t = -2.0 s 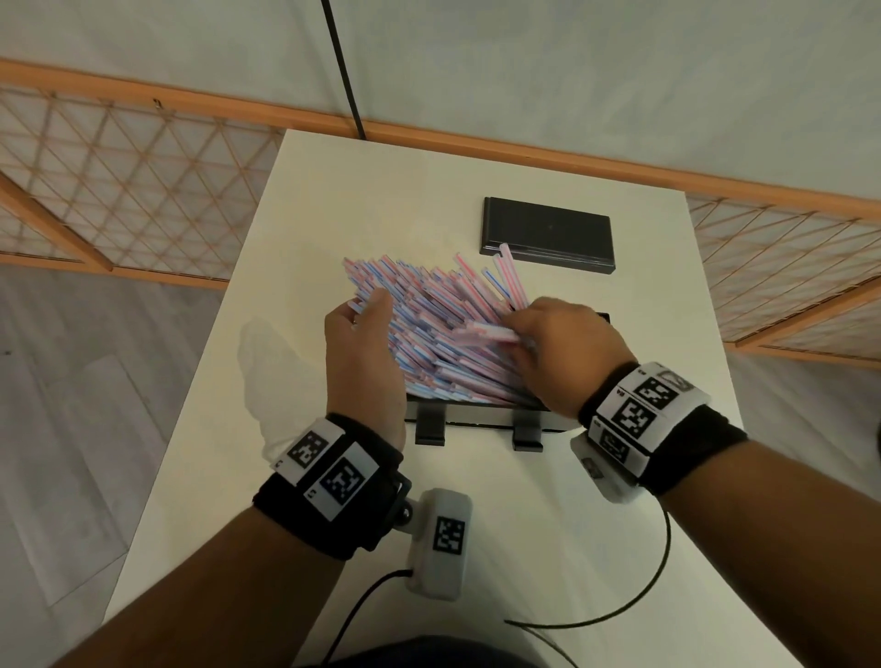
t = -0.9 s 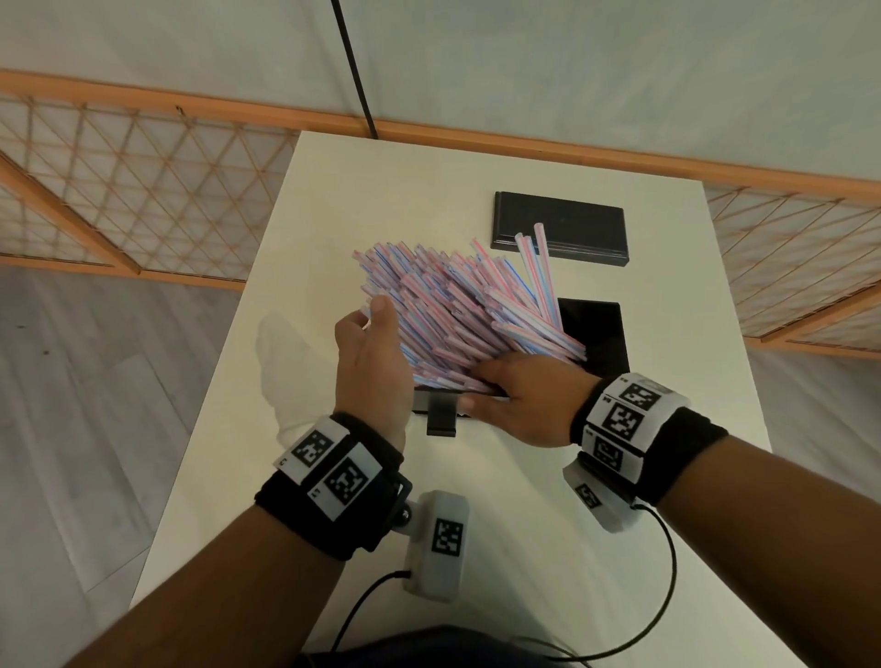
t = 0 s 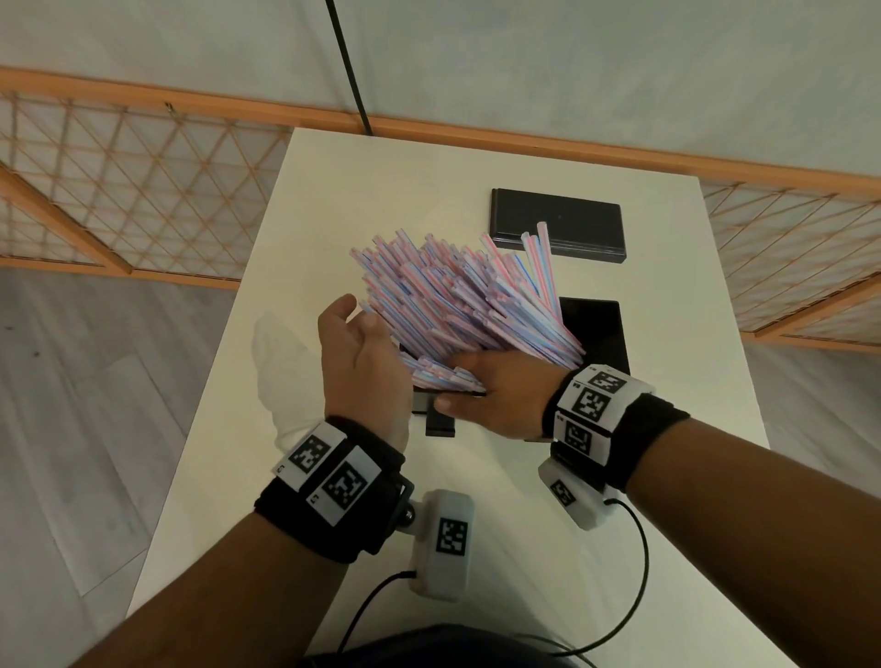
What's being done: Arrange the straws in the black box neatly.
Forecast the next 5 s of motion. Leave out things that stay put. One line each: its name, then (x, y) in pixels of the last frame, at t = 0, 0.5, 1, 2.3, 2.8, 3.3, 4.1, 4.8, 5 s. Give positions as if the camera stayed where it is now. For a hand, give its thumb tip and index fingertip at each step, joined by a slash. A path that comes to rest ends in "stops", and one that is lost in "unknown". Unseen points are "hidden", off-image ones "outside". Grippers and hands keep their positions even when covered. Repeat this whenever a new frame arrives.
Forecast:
left hand: (365, 314)/(361, 294) (369, 307)/(364, 282) (360, 306)/(358, 286) (430, 286)/(423, 305) (409, 274)/(410, 295) (409, 287)/(414, 314) (415, 289)/(418, 318) (427, 284)/(402, 320) (415, 283)/(398, 321)
right hand: (436, 399)/(444, 381) (429, 397)/(415, 363) (414, 384)/(433, 378) (463, 408)/(472, 380) (461, 373)/(497, 400) (450, 371)/(479, 383) (432, 382)/(454, 340) (430, 377)/(448, 350) (438, 365)/(455, 344)

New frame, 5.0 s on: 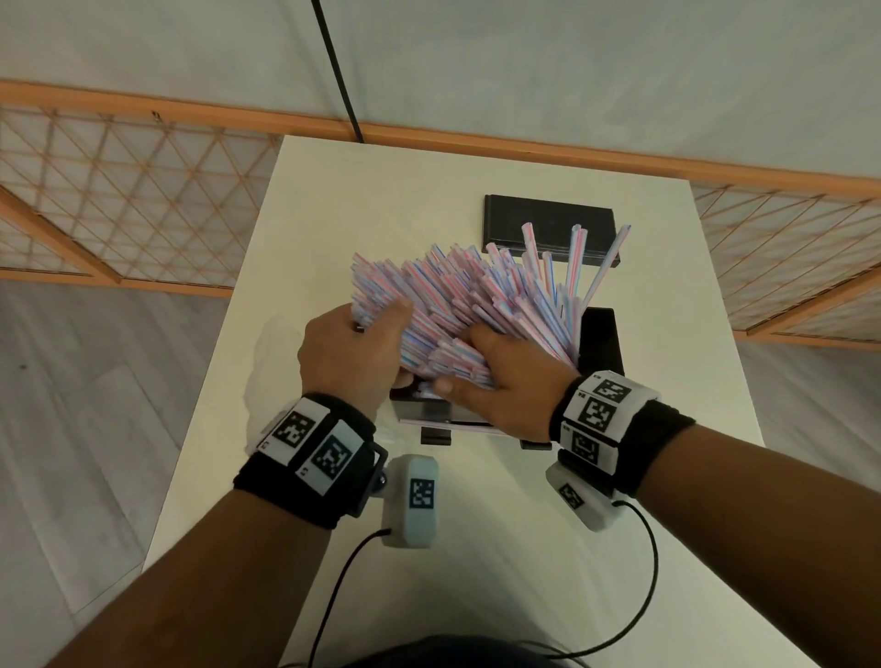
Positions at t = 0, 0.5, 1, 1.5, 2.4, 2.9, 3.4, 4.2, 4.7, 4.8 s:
bundle of pink and blue striped straws: (463, 306) (460, 309) (461, 309) (461, 309) (463, 317) (464, 314) (469, 323) (449, 321) (462, 330) (469, 330)
left hand: (410, 297)/(393, 335) (397, 267)/(364, 286) (422, 294)/(388, 322) (396, 308)/(386, 354) (411, 307)/(399, 354) (424, 311)/(417, 368) (413, 299)/(417, 325) (429, 291)/(437, 304) (389, 283)/(388, 294) (413, 286)/(404, 299)
right hand: (435, 380)/(452, 356) (433, 402)/(440, 351) (423, 397)/(443, 368) (424, 383)/(446, 359) (466, 400)/(477, 388) (469, 384)/(474, 370) (521, 407)/(545, 402) (483, 342)/(484, 304) (523, 376)/(559, 354) (519, 390)/(543, 330)

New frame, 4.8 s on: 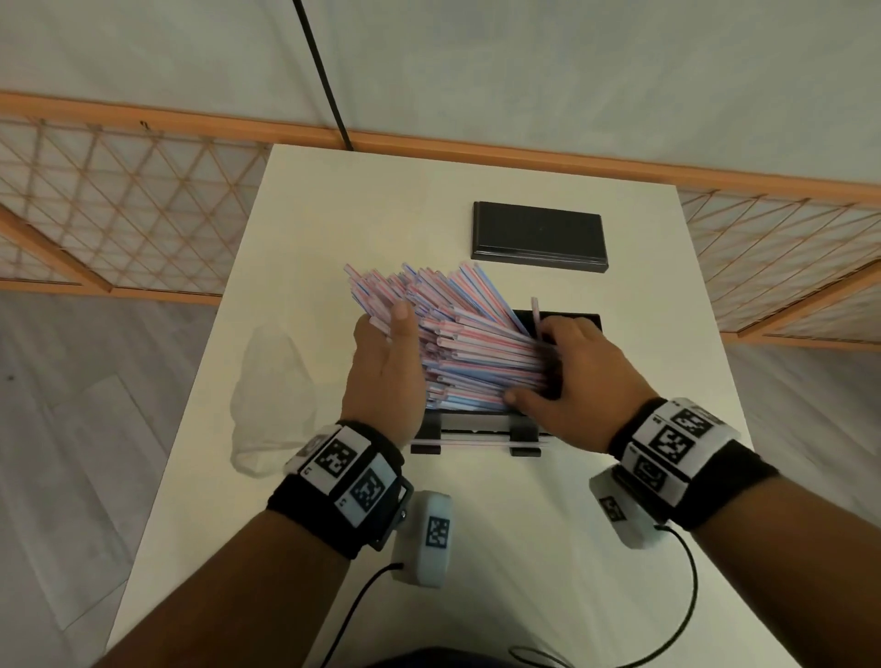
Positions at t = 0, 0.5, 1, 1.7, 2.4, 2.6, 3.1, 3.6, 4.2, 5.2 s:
bundle of pink and blue striped straws: (454, 337) (451, 337) (439, 331) (439, 338) (441, 338) (448, 343) (445, 334) (437, 331) stops
left hand: (396, 295)/(390, 308) (379, 296)/(390, 319) (383, 294)/(394, 315) (382, 301)/(390, 308) (391, 303)/(399, 327) (394, 307)/(404, 338) (370, 302)/(362, 313) (365, 302)/(387, 296) (384, 304)/(384, 324) (406, 295)/(383, 294)
right hand: (506, 397)/(529, 337) (497, 373)/(542, 336) (455, 366)/(468, 298) (462, 387)/(481, 334) (459, 364)/(485, 306) (503, 366)/(543, 358) (472, 412)/(486, 377) (444, 415)/(459, 385) (436, 421)/(449, 394) (439, 435)/(431, 385)

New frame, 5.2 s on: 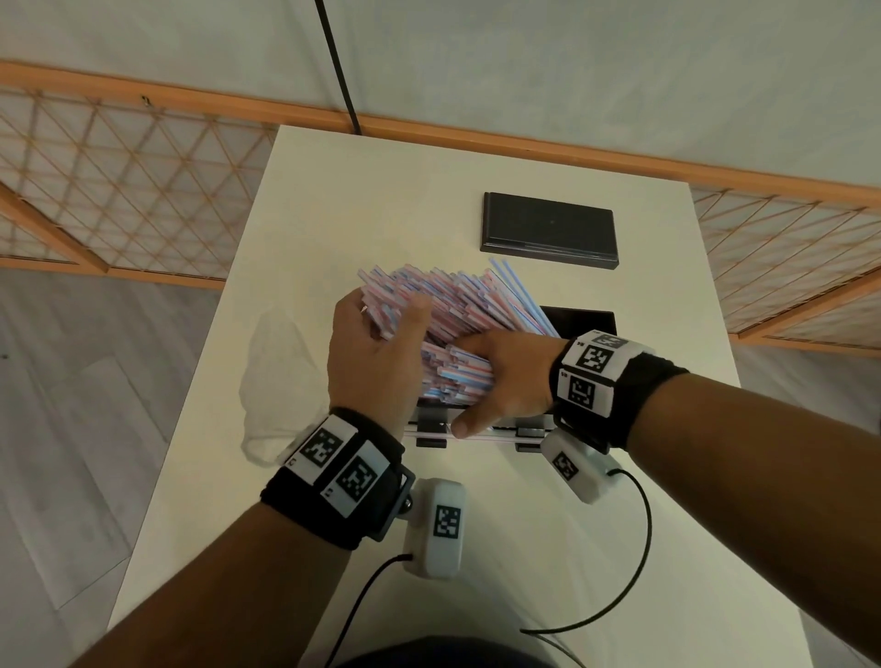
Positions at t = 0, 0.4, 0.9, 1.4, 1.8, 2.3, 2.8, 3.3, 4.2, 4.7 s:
bundle of pink and blue striped straws: (452, 320) (448, 320) (452, 320) (459, 323) (473, 342) stops
single pale pink straw: hidden hidden (622, 297) (622, 297) (619, 302) (552, 303) hidden hidden hidden hidden
single pink striped straw: (480, 438) (480, 438) (480, 438) (480, 438) (480, 438) (480, 438) (475, 441) (459, 440) hidden hidden
left hand: (421, 288)/(396, 286) (374, 299)/(394, 331) (377, 286)/(347, 288) (430, 302)/(366, 292) (421, 305)/(366, 303) (389, 302)/(376, 307) (388, 302)/(385, 309) (386, 310)/(399, 326) (394, 296)/(390, 303) (408, 299)/(398, 294)
right hand: (449, 431)/(440, 380) (434, 425)/(432, 375) (435, 423)/(459, 366) (442, 402)/(465, 332) (592, 322)/(612, 305) (526, 349)/(531, 320) (507, 482)/(520, 485) (512, 449)/(514, 459) (550, 360)/(561, 371) (497, 413)/(525, 409)

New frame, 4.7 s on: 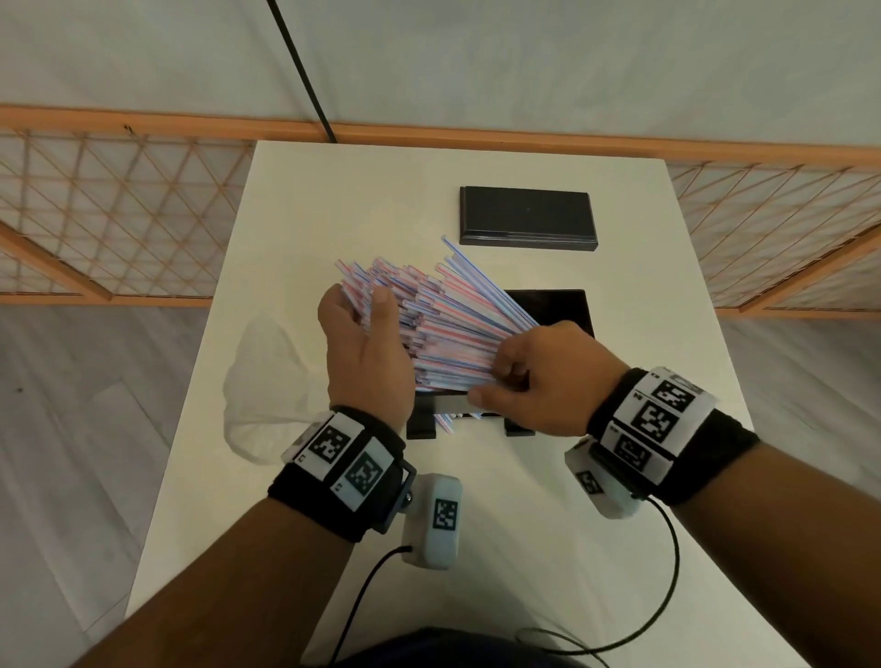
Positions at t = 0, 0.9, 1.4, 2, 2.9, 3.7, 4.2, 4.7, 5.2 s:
bundle of pink and blue striped straws: (440, 325) (437, 319) (436, 316) (438, 311) (430, 302) (440, 319) (441, 320) (441, 316) (437, 307)
left hand: (376, 290)/(368, 287) (366, 297)/(343, 294) (363, 282)/(347, 303) (355, 297)/(348, 306) (384, 296)/(370, 290) (370, 291)/(329, 300) (375, 297)/(337, 306) (381, 294)/(339, 304) (371, 302)/(368, 312)
right hand: (471, 392)/(502, 388) (455, 402)/(479, 381) (440, 407)/(480, 393) (432, 418)/(444, 376) (418, 417)/(434, 374) (451, 403)/(481, 387) (457, 406)/(486, 394) (439, 421)/(476, 405) (427, 426)/(436, 373)

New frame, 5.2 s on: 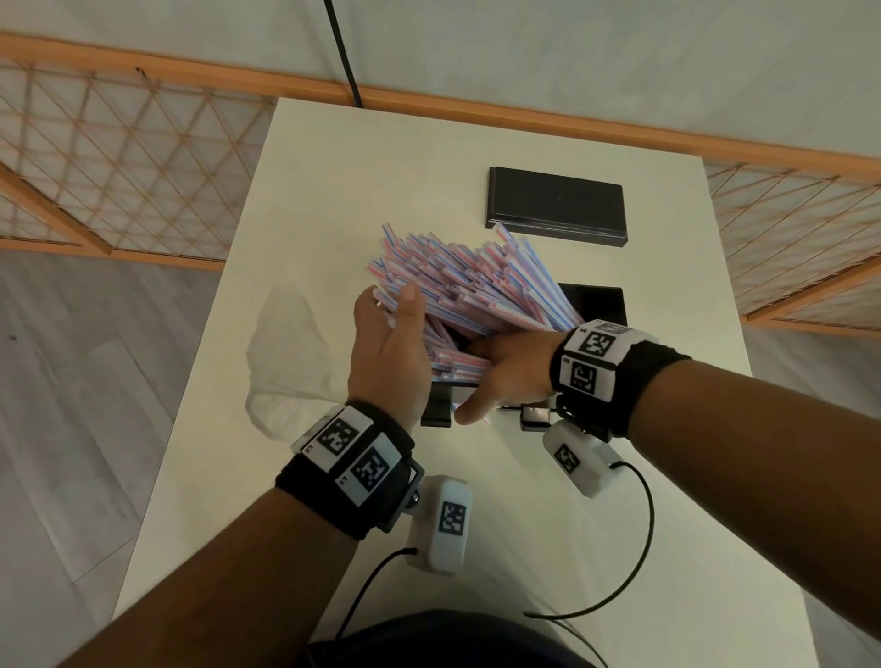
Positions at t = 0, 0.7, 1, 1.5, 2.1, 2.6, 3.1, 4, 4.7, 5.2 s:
left hand: (403, 284)/(394, 293) (433, 295)/(400, 284) (432, 288)/(396, 271) (435, 291)/(415, 296) (437, 290)/(414, 306) (431, 286)/(407, 308) (440, 289)/(409, 301) (455, 302)/(427, 301) (411, 279)/(403, 278) (401, 290)/(414, 320)
right hand: (451, 417)/(457, 362) (459, 416)/(440, 357) (426, 410)/(435, 349) (492, 410)/(507, 390) (478, 417)/(496, 394) (455, 416)/(484, 392) (457, 421)/(448, 346) (428, 394)/(412, 362) (499, 414)/(502, 385) (473, 432)/(495, 394)

